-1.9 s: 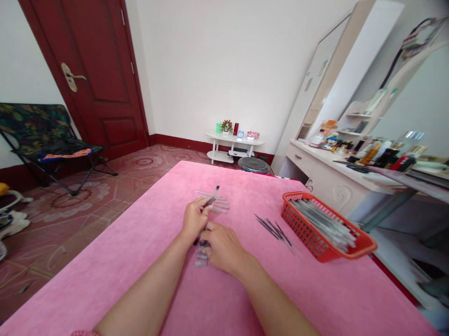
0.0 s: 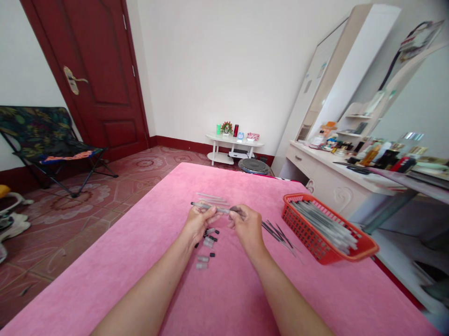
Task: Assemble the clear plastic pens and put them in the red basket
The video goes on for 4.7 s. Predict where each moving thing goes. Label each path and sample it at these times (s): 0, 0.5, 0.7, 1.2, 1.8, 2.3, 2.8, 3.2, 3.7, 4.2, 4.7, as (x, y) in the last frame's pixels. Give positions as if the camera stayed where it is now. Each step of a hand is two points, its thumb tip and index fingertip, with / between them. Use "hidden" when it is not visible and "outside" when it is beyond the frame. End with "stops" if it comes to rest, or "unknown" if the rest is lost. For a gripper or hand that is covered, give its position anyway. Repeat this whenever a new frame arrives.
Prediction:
clear plastic pen: (213, 208) (220, 209) (227, 208) (316, 205) hidden hidden hidden hidden hidden hidden hidden
clear plastic pen barrel: hidden hidden hidden (218, 213) (211, 217) (211, 214) (219, 215) (219, 216) (220, 219) (220, 219) (205, 204)
black ink refill: hidden hidden hidden hidden hidden (263, 222) (243, 218) (242, 219) (237, 220) (234, 221) (215, 190)
left hand: (218, 209)/(212, 208) (227, 215)/(222, 211) (228, 214)/(227, 213) (210, 207)/(213, 201) (211, 217)/(214, 214) (209, 215)/(214, 213) (217, 217)/(227, 213) (220, 217)/(229, 214) (222, 220)/(231, 217) (223, 221)/(232, 219) (211, 203)/(213, 198)
right hand: (232, 212)/(229, 213) (230, 219)/(228, 219) (241, 215)/(236, 215) (318, 204)/(319, 199) (267, 213)/(261, 210) (267, 227)/(266, 225) (249, 219)/(244, 219) (248, 219)/(242, 220) (245, 219)/(240, 220) (243, 220)/(238, 220) (236, 208)/(233, 208)

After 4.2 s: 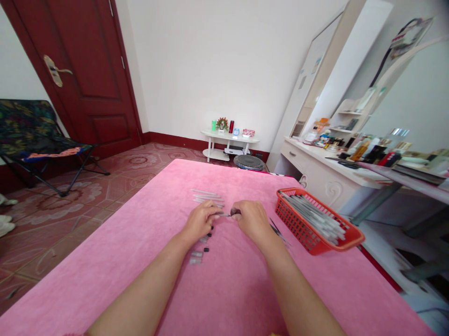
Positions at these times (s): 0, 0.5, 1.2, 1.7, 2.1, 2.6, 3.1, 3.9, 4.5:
clear plastic pen barrel: (214, 215) (198, 200) (200, 197) (211, 208) (212, 208) stops
black ink refill: (227, 216) (208, 186) hidden hidden hidden hidden hidden hidden hidden
small black end plug: hidden hidden (213, 224) (228, 205) (227, 207) (226, 207) (226, 208) hidden hidden
left hand: (217, 217)/(226, 214) (204, 199)/(207, 194) (206, 199)/(207, 194) (213, 208)/(221, 204) (214, 211)/(223, 205) stops
right hand: (236, 215)/(232, 215) (229, 203)/(226, 203) (216, 226)/(214, 224) (231, 208)/(227, 203) (230, 208)/(226, 205) (229, 209)/(226, 207) (229, 210)/(225, 208) (228, 208)/(227, 212) (229, 209)/(230, 213)

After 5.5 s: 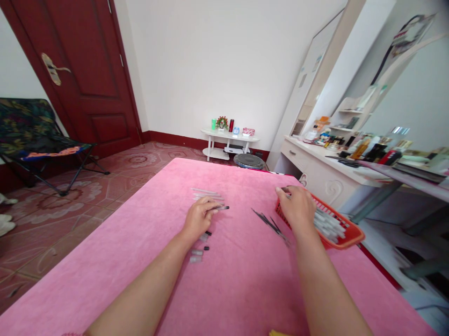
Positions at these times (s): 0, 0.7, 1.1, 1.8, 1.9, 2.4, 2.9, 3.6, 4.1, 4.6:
clear plastic pen barrel: (214, 209) (215, 210) (214, 210) (205, 202) (203, 200) (203, 197) (203, 197) (203, 197) (206, 198) (206, 200)
small black end plug: (227, 207) (228, 208) (224, 204) (217, 197) (215, 194) (184, 191) (184, 192) (184, 193) (189, 191) (189, 192)
clear pen cap: hidden hidden hidden hidden hidden (223, 204) (227, 198) (230, 204) (229, 208) (231, 209)
left hand: (217, 210)/(225, 207) (217, 211)/(226, 207) (217, 211)/(225, 207) (207, 203)/(215, 198) (207, 201)/(211, 196) (197, 193)/(195, 193) (196, 194)/(195, 193) (195, 195)/(195, 194) (200, 196)/(199, 195) (200, 196)/(199, 195)
right hand: (277, 189)/(280, 192) (245, 202)/(242, 197) (230, 206)/(230, 213) (212, 226)/(207, 221) (215, 222)/(211, 222) (222, 204)/(224, 205) (229, 202)/(231, 196) (234, 199)/(230, 203) (232, 202)/(230, 205) unknown

